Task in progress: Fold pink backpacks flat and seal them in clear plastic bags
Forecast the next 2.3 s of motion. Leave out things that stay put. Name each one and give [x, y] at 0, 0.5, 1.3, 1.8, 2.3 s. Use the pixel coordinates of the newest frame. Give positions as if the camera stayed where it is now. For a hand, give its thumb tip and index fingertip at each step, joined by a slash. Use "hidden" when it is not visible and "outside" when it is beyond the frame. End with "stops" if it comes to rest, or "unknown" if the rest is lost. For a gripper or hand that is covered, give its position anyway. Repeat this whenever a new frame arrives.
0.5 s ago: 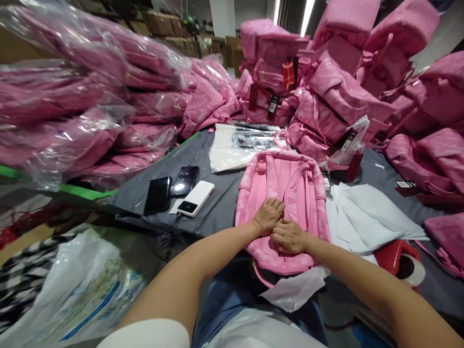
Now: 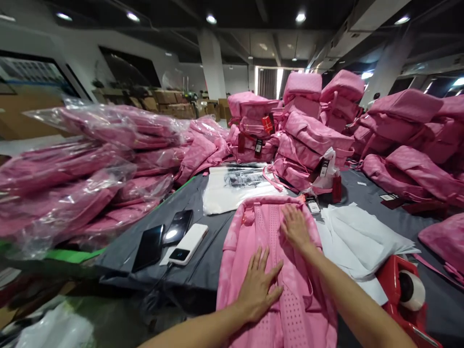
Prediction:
pink backpack: [276, 271] [273, 245] [272, 231] [274, 246] [274, 246]
clear plastic bag: hidden hidden [237, 186] [232, 188] [226, 218]
left hand: [283, 288]/[282, 261] [287, 242]/[280, 220] [278, 230]/[270, 215] [259, 214]/[261, 208] [231, 241]/[229, 250]
right hand: [281, 223]/[277, 212] [286, 211]/[282, 204] [243, 174]/[244, 178] [245, 187]/[249, 191] [240, 200]/[240, 207]

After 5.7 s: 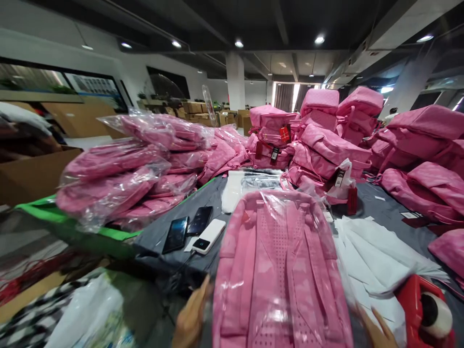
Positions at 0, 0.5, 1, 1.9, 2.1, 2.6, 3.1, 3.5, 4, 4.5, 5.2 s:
pink backpack: [279, 271] [274, 281] [279, 238] [274, 227] stops
clear plastic bag: [279, 276] [273, 286] [280, 251] [272, 246] stops
hang tags in white paper wrap: hidden hidden [296, 318] [298, 295] [303, 300] [316, 324] outside [313, 327] [314, 339] outside outside
right hand: [359, 328]/[348, 300] [406, 296]/[384, 275] [323, 288]/[318, 288] [310, 300]/[313, 293] [323, 303]/[321, 301] [326, 315]/[318, 313] [328, 317]/[321, 324] [307, 344]/[316, 313] [309, 337]/[319, 305] outside/[319, 344] outside/[322, 339]

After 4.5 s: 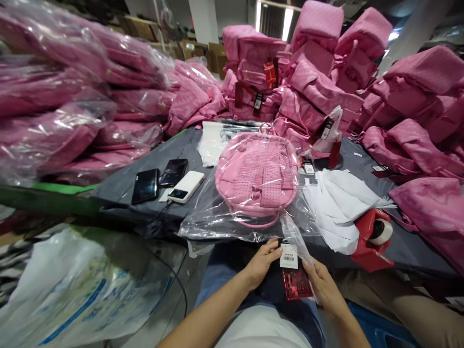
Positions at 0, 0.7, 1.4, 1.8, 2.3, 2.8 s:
hang tags in white paper wrap: [294, 265] [293, 262] [299, 263] [299, 263] [301, 257] [298, 272]
left hand: [286, 250]/[291, 251] [287, 252]/[279, 252] [292, 258]/[286, 257] [302, 289]/[299, 278] [302, 265]/[310, 262] [299, 271]/[299, 278]
right hand: [301, 260]/[291, 257] [291, 261]/[293, 254] [299, 257]/[296, 255] [300, 257]/[300, 261] [308, 266]/[302, 261] [314, 284]/[305, 267]

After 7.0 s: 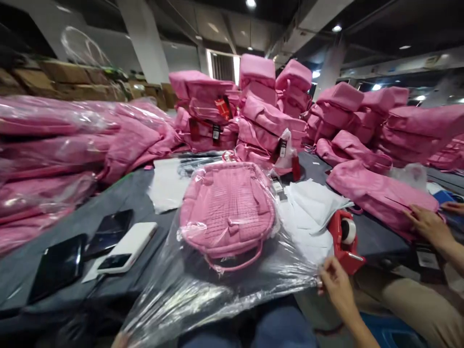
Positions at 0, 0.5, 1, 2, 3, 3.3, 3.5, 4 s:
pink backpack: [228, 208] [228, 208] [228, 208] [228, 208] [228, 208] [231, 209] [233, 210] [240, 211]
clear plastic bag: [226, 237] [243, 247] [242, 238] [232, 239] [230, 225] [232, 223] [233, 223] [238, 223]
right hand: [314, 270]/[321, 279] [333, 291]/[342, 295] [301, 247]/[308, 259] [317, 282]/[311, 276] [303, 231]/[301, 238] [307, 233]/[304, 240] [309, 235]/[304, 241] [309, 236]/[302, 242]

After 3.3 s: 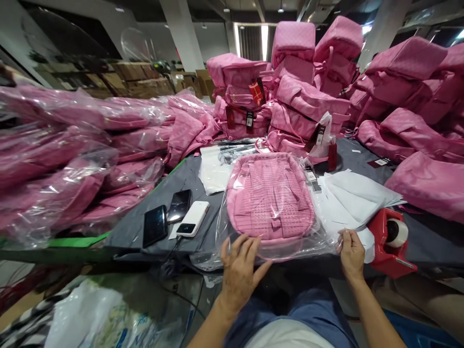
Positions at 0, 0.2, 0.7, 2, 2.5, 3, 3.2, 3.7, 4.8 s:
pink backpack: [270, 198] [272, 198] [277, 200] [263, 200] [261, 202] [267, 199] stops
clear plastic bag: [270, 210] [270, 210] [275, 210] [262, 207] [260, 209] [265, 208] stops
left hand: [259, 252]/[254, 239] [274, 248]/[267, 246] [264, 250]/[267, 249] [271, 237]/[263, 245] [271, 237]/[262, 242] unknown
right hand: [345, 229]/[338, 234] [347, 230]/[339, 235] [347, 232]/[337, 235] [432, 270]/[426, 274] [406, 253]/[405, 264] [352, 257]/[353, 269] [311, 249]/[323, 252] [301, 216]/[305, 212] [400, 246]/[403, 255]

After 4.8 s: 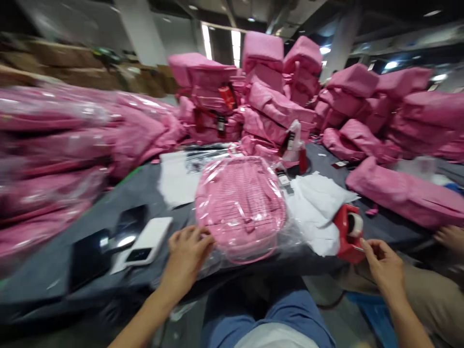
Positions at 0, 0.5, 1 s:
right hand: [360, 237]/[363, 243] [365, 237]/[361, 245] [351, 255]/[356, 271]

